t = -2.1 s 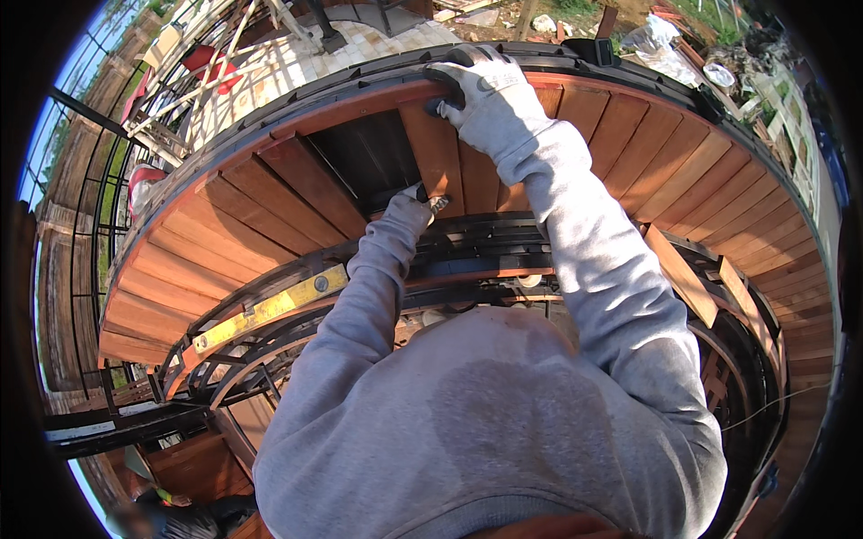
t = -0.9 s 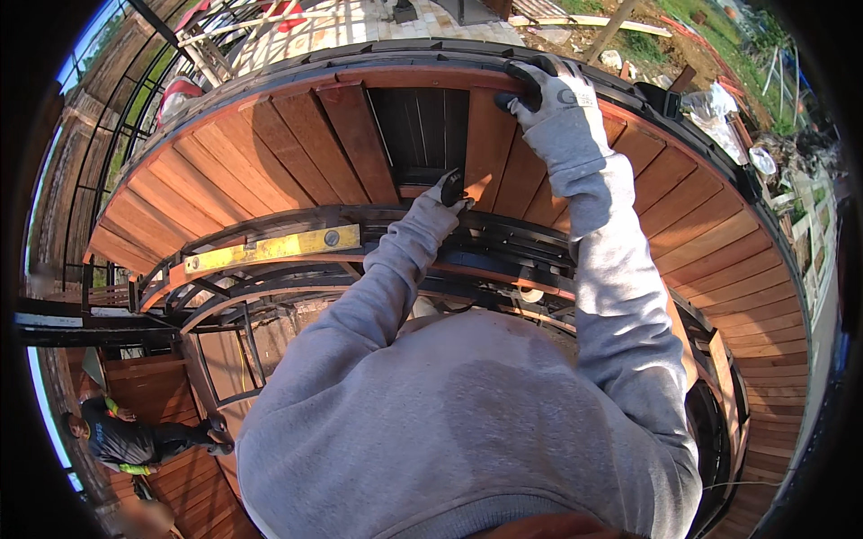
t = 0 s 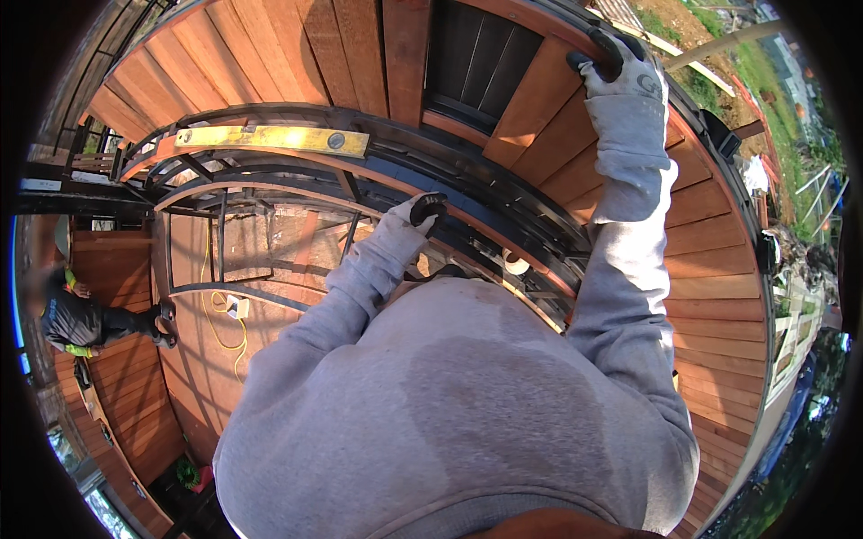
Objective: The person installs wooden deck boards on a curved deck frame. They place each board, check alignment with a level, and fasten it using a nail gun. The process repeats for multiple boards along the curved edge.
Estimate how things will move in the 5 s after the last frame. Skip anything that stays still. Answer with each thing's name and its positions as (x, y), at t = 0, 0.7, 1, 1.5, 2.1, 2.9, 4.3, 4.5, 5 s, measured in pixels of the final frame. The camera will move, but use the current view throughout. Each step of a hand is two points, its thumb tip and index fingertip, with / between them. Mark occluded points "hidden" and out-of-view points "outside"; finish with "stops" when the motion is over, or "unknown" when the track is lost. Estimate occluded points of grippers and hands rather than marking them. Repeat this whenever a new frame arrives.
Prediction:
yellow spirit level: (271, 137) (271, 137) (271, 137) (271, 137) (271, 137) (275, 138) (541, 1) outside (543, 24)
left hand: (436, 221)/(439, 197) (522, 209)/(521, 205) (379, 198)/(381, 198) (383, 132)/(376, 109) (493, 152)/(490, 128) (269, 122)/(236, 150) (524, 86)/(510, 41) (527, 93)/(517, 53) (498, 141)/(500, 121)
right hand: (574, 56)/(596, 29) (581, 59)/(599, 33) (589, 61)/(600, 34) (609, 69)/(621, 45) (578, 69)/(602, 43) (597, 67)/(608, 44) (580, 69)/(604, 44) stops

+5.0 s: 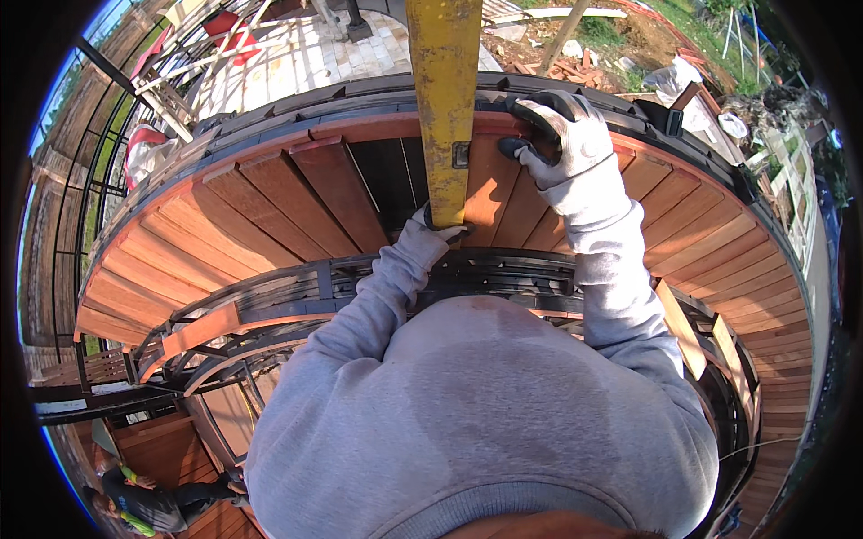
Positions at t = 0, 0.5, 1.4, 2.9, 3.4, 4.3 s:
yellow spirit level: (445, 88) (454, 92) (444, 85) (450, 61) (441, 94) (446, 61)

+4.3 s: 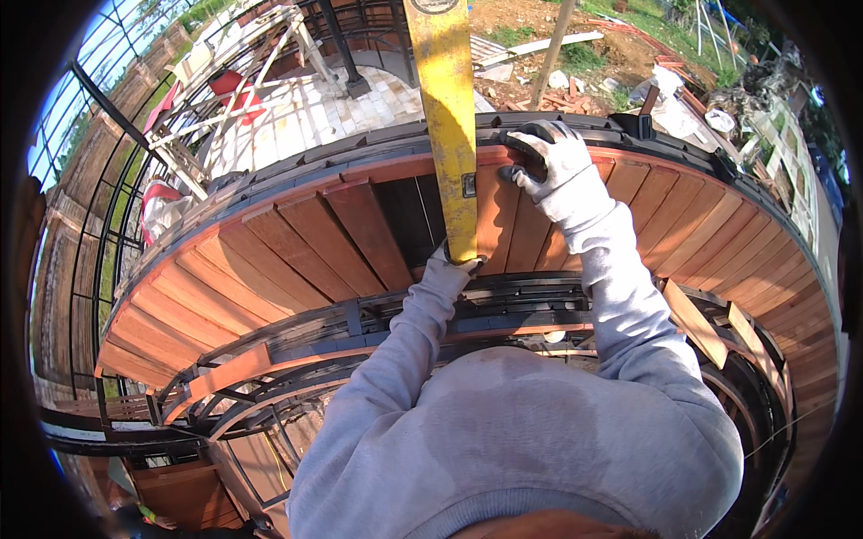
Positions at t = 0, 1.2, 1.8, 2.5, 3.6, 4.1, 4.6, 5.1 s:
yellow spirit level: (448, 108) (310, 389) (293, 348) (296, 350) (284, 355) (289, 350) stops
reddish-brown wooden board: (495, 217) (493, 229) (505, 218) (517, 211) (491, 220) (497, 216) (481, 217) (464, 211)
left hand: (482, 260)/(468, 236) (333, 390)/(333, 390) (299, 349)/(307, 358) (302, 346)/(312, 356) (330, 326)/(325, 322) (489, 266)/(468, 237) (475, 266)/(463, 246) (473, 269)/(465, 244)
right hand: (506, 173)/(510, 136) (513, 156)/(507, 129) (534, 144)/(532, 120) (545, 142)/(545, 112) (523, 163)/(519, 131) (508, 168)/(509, 132) (498, 167)/(499, 130) (526, 215)/(549, 160)

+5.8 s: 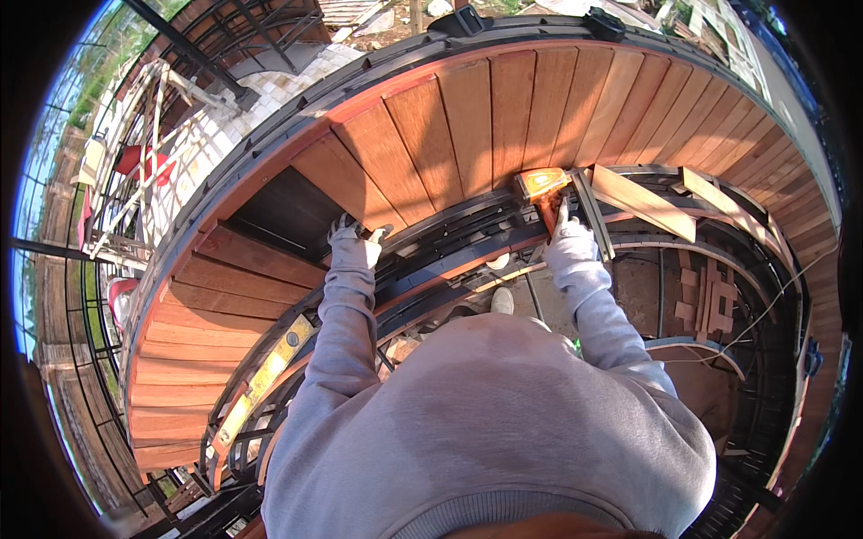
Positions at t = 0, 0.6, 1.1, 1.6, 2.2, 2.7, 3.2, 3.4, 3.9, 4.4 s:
orange pneumatic nail gun: (550, 197) (515, 210) (401, 241) (352, 227) (366, 221) stops
reddish-brown wooden board: (349, 185) (372, 177) (377, 171) (374, 170) (376, 166) stops
right hand: (548, 244)/(568, 198) (541, 255)/(551, 203) (448, 255)/(440, 227) (411, 241)/(398, 197) (412, 236)/(404, 192) (421, 227)/(410, 215) (417, 229)/(410, 209) (415, 232)/(409, 207) (421, 229)/(412, 213) (422, 228)/(410, 213)

